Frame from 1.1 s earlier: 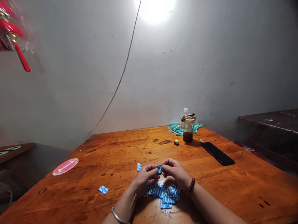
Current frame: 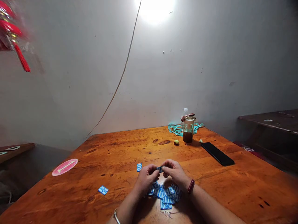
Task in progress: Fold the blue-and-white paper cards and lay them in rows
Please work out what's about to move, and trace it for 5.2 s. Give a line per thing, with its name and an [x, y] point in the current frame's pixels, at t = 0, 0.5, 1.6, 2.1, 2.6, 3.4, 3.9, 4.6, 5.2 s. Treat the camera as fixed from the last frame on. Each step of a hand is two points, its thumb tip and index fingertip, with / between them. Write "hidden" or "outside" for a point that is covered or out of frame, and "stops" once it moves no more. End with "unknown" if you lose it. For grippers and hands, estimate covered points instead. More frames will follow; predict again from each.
blue-and-white paper card stack: [159, 169] [159, 165] [160, 170] [159, 168] [156, 165] [159, 169] [159, 169] [155, 164] [157, 163]
left hand: [161, 170]/[161, 172] [159, 167]/[157, 169] [161, 169]/[162, 173] [160, 168]/[160, 172] [157, 164]/[158, 167] [161, 168]/[162, 172] [136, 154]/[137, 153] [137, 158]/[139, 157] [138, 158]/[139, 156]
right hand: [162, 167]/[163, 167] [162, 165]/[162, 167] [162, 168]/[165, 172] [160, 177]/[156, 162] [162, 166]/[161, 167] [161, 166]/[160, 166] [162, 165]/[161, 166] [159, 161]/[157, 162] [161, 157]/[157, 156]

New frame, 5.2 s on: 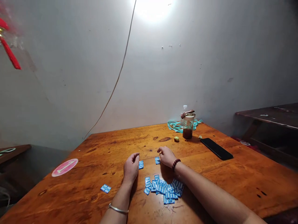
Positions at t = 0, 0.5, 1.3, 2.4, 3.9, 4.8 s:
blue-and-white paper card stack: hidden hidden hidden [164, 165] [153, 160] [158, 165]
left hand: [139, 155]/[140, 153] [142, 155]/[143, 152] [153, 160]/[154, 161] [162, 167]/[163, 166] [155, 160]/[155, 163] [160, 163]/[161, 163]
right hand: [162, 154]/[158, 152] [183, 148]/[180, 147] [163, 191]/[161, 179] [163, 165]/[164, 163] [163, 181]/[163, 182] [165, 165]/[157, 166]

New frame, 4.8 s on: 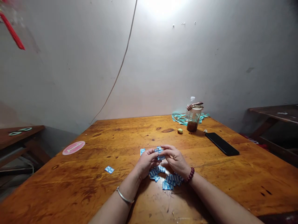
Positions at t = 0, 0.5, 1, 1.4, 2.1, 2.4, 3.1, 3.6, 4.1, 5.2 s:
blue-and-white paper card stack: [159, 154] [159, 153] [152, 148] [152, 148] [158, 150] [160, 151] [160, 151] [162, 156] [162, 156] [161, 154]
left hand: [161, 153]/[162, 152] [161, 155]/[161, 150] [156, 151]/[155, 149] [157, 151]/[155, 150] [161, 153]/[160, 151] [162, 154]/[161, 153] [160, 153]/[161, 152] [162, 154]/[164, 154] [161, 153]/[166, 155] [159, 150]/[163, 153]
right hand: [166, 155]/[159, 155] [166, 153]/[159, 153] [161, 171]/[157, 166] [162, 165]/[163, 167] [163, 153]/[165, 155] [162, 152]/[165, 155] [163, 150]/[164, 154] [162, 151]/[160, 152] [163, 151]/[160, 150] [165, 150]/[162, 151]

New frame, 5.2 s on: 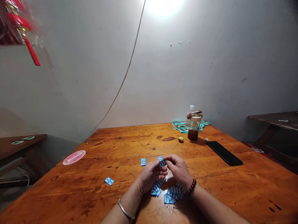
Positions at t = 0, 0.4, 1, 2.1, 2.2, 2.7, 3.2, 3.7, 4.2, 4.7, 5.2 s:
blue-and-white paper card stack: [162, 164] [162, 162] [163, 163] [173, 152] [177, 154] [174, 156] stops
left hand: [160, 160]/[165, 163] [165, 167]/[166, 159] [161, 161]/[163, 160] [155, 157]/[159, 158] [152, 155]/[155, 155] [148, 153]/[149, 153] [149, 153]/[150, 153] [149, 153]/[149, 153] [150, 154]/[151, 154] [153, 155]/[152, 156] [153, 155]/[153, 156]
right hand: [166, 160]/[164, 161] [166, 160]/[165, 160] [166, 160]/[166, 163] [175, 151]/[175, 153] [177, 150]/[179, 153] [172, 150]/[172, 151] [173, 152]/[174, 152] [177, 170]/[177, 175] [179, 162]/[171, 150] [177, 158]/[173, 152] [173, 156]/[176, 151]

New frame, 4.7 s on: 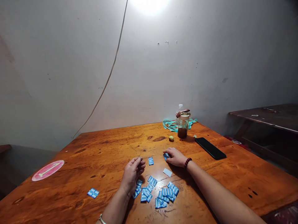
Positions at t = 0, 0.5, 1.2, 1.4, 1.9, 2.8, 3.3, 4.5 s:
left hand: [142, 159]/[142, 159] [143, 159]/[143, 159] [143, 159]/[143, 159] [143, 160]/[143, 160] [144, 159]/[143, 160] [135, 153]/[136, 154] [118, 191]/[122, 193] [98, 182]/[97, 179]
right hand: [168, 159]/[164, 153] [164, 157]/[167, 152] [169, 151]/[169, 149] [169, 160]/[168, 152] [168, 160]/[166, 154] [155, 183]/[151, 180] [157, 180]/[158, 184] [157, 179]/[157, 181]

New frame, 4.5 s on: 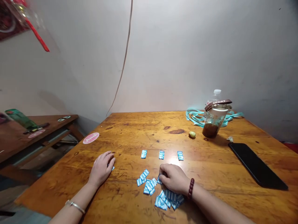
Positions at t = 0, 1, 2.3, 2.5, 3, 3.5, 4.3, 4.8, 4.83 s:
blue-and-white paper card stack: hidden [136, 171] [150, 163] [151, 159] [151, 164] [149, 161] [150, 162] [150, 159] [151, 159]
left hand: [114, 159]/[115, 155] [135, 172]/[138, 175] [147, 164]/[150, 158] [150, 159]/[152, 159] [150, 166]/[150, 165] [149, 162]/[150, 161] [148, 161]/[149, 160] [149, 165]/[151, 165] [149, 165]/[151, 165]
right hand: [163, 176]/[162, 178] [154, 186]/[154, 186] [158, 172]/[158, 169] [160, 170]/[160, 167] [157, 168]/[157, 167] [154, 167]/[154, 172] [154, 164]/[155, 167] [152, 164]/[152, 167] [151, 164]/[152, 167]

